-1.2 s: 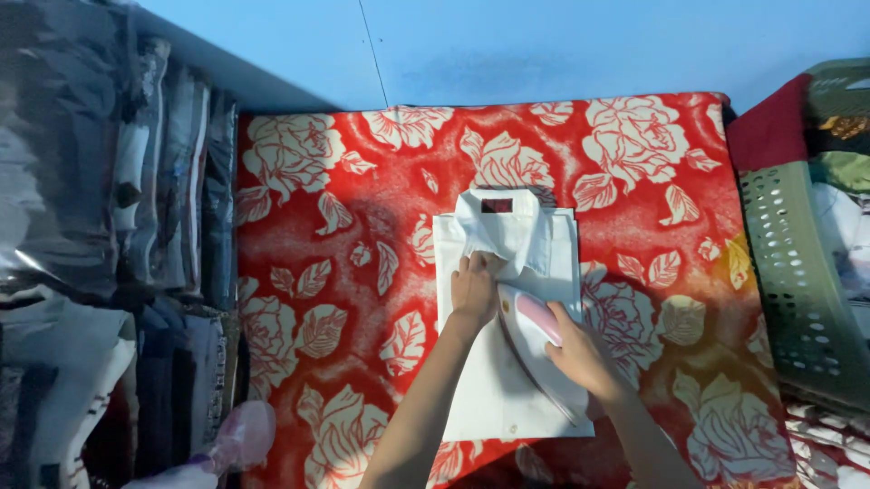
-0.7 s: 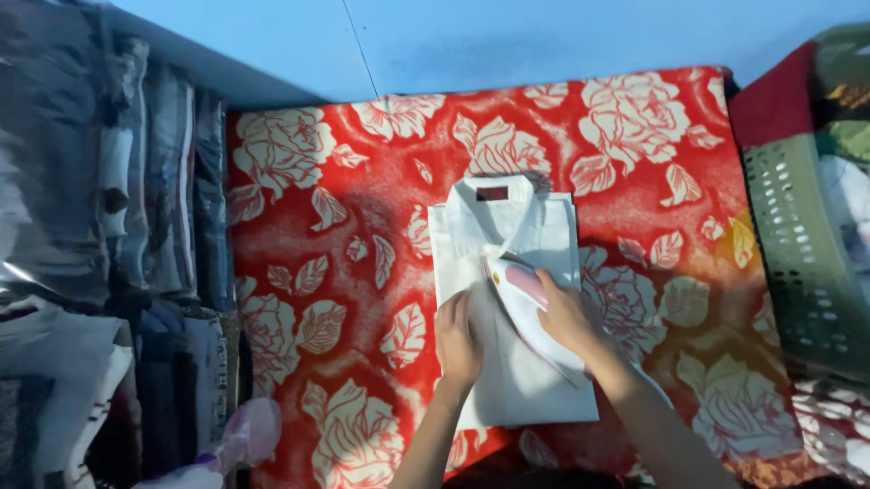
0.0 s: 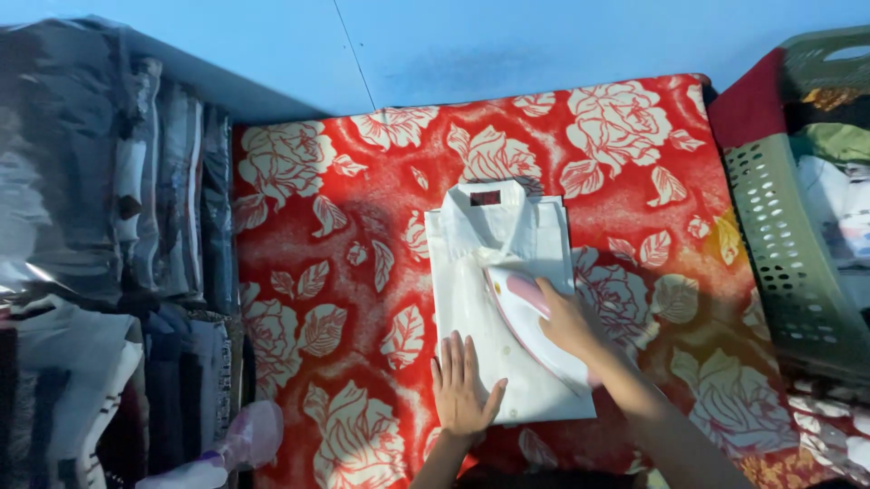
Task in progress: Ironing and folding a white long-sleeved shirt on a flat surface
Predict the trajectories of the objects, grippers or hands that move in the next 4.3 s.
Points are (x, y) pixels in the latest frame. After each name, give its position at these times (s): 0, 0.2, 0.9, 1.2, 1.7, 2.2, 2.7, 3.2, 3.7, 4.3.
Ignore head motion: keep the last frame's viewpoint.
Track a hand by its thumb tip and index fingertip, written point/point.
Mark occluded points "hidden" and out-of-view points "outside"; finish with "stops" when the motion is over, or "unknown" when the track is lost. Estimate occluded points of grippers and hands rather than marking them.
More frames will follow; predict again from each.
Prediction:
pink and white iron: (533, 323) (591, 337) (561, 275) (548, 271) (551, 279) (546, 262) (544, 248) (545, 243) (513, 234) (482, 255)
left hand: (507, 382)/(467, 341) (499, 357)/(467, 325) (502, 265)/(499, 251) (501, 261)/(496, 252) (505, 267)/(470, 231) (507, 268)/(471, 232) (506, 266)/(473, 230) (504, 266)/(473, 231) (483, 362)/(453, 322) (495, 390)/(468, 345)
right hand: (549, 322)/(540, 283) (598, 324)/(600, 275) (561, 262)/(568, 220) (546, 257)/(550, 219) (555, 273)/(558, 236) (550, 248)/(554, 210) (546, 233)/(551, 198) (548, 228)/(556, 195) (506, 228)/(497, 189) (465, 233)/(469, 202)

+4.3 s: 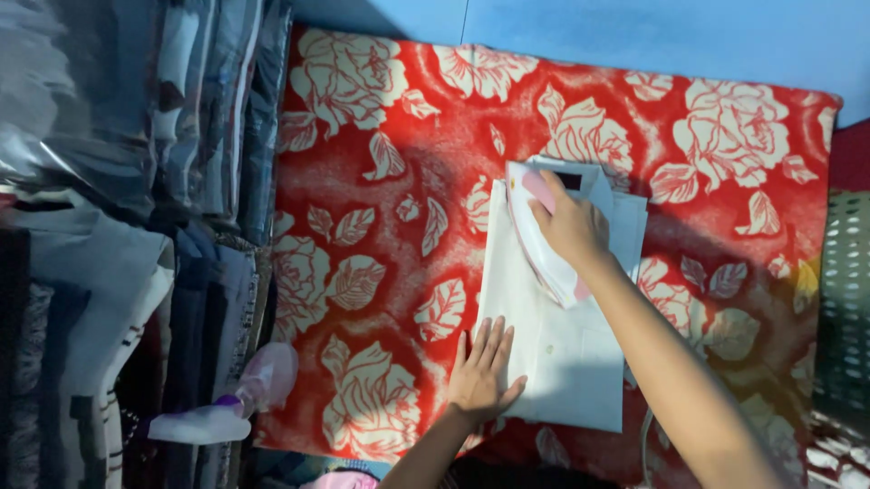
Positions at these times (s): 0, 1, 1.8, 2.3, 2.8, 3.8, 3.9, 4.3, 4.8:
pink and white iron: (546, 236) (487, 268) (469, 367) (600, 361) (612, 363) (689, 311) (702, 326) (721, 338) (721, 338)
folded white shirt: (560, 296) (560, 296) (560, 296) (560, 296) (560, 296) (560, 296) (560, 296) (560, 296) (558, 316)
left hand: (525, 378)/(507, 327) (488, 403)/(443, 364) (354, 386)/(339, 361) (539, 407)/(515, 350) (538, 408)/(510, 339) (534, 408)/(506, 340) (537, 407)/(504, 341) (505, 403)/(510, 407) (522, 398)/(512, 392)
right hand: (535, 208)/(546, 175) (485, 236)/(500, 207) (463, 353)/(476, 306) (614, 327)/(631, 299) (619, 335)/(631, 302) (699, 276)/(716, 244) (725, 291)/(747, 266) (604, 391)/(632, 386) (590, 410)/(578, 399)

